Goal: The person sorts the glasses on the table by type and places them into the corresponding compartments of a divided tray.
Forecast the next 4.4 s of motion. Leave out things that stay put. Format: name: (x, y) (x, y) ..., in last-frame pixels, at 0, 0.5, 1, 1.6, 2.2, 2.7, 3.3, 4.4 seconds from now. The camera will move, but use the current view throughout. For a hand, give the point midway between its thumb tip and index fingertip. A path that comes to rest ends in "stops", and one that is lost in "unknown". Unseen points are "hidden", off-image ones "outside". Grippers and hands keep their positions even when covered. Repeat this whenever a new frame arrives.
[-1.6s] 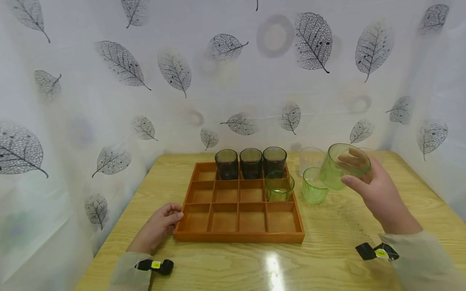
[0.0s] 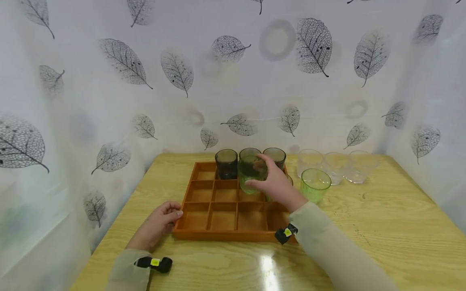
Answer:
green glass: (253, 175) (250, 185) (251, 185) stops
green glass: (315, 185) (315, 185) (315, 185) (315, 185) (315, 185) (320, 184) (322, 183) (317, 166)
right hand: (251, 167) (249, 181) (251, 177) (280, 163) (323, 169) (324, 180) (320, 178) (313, 160)

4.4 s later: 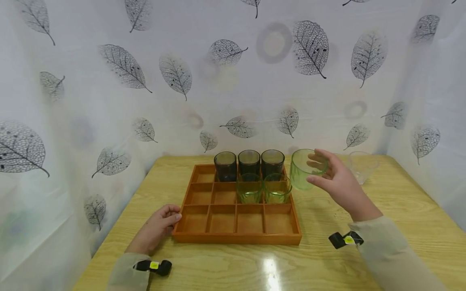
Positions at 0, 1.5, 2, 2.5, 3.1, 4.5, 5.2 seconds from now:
green glass: (307, 169) (256, 169) (243, 171) (231, 174) (225, 178) (224, 188) (224, 190)
right hand: (311, 161) (259, 160) (243, 161) (231, 166) (224, 170) (224, 180) (232, 169)

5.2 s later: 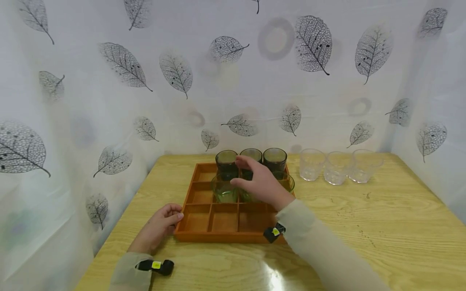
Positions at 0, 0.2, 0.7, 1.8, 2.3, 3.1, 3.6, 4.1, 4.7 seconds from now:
clear glass: (364, 167) (364, 167) (364, 167) (364, 167) (364, 167) (363, 165) (365, 171) (368, 169) (370, 158)
right hand: (233, 168) (239, 166) (270, 154) (380, 154) (380, 161) (369, 162) (371, 166) (376, 165) (378, 155)

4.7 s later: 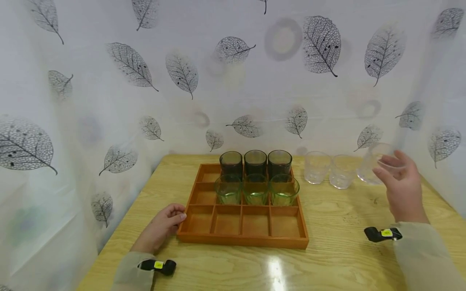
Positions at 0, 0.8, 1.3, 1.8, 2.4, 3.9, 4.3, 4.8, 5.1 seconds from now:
clear glass: (379, 164) (343, 165) (313, 173) (290, 181) (251, 192) (226, 214) stops
right hand: (387, 160) (348, 157) (316, 165) (293, 172) (252, 185) (225, 211) (225, 211) (234, 202) (249, 190)

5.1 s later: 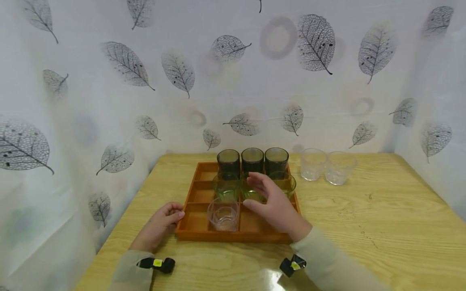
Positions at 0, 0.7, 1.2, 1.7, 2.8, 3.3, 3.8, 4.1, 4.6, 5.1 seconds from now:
clear glass: (339, 168) (339, 168) (339, 168) (339, 168) (338, 168) (342, 166) (344, 162) (338, 161) (319, 167) (308, 176)
right hand: (247, 187) (292, 160) (325, 154) (357, 147) (345, 162) (350, 161) (351, 156) (343, 156) (325, 162) (313, 171)

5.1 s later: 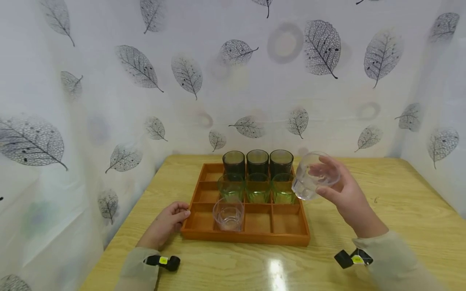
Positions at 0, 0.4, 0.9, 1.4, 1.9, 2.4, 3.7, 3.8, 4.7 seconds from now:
clear glass: (314, 176) (293, 189) (265, 206) (260, 212) stops
right hand: (318, 173) (296, 185) (266, 202) (261, 209) (260, 209) (266, 202) (314, 160) (317, 159) (323, 153)

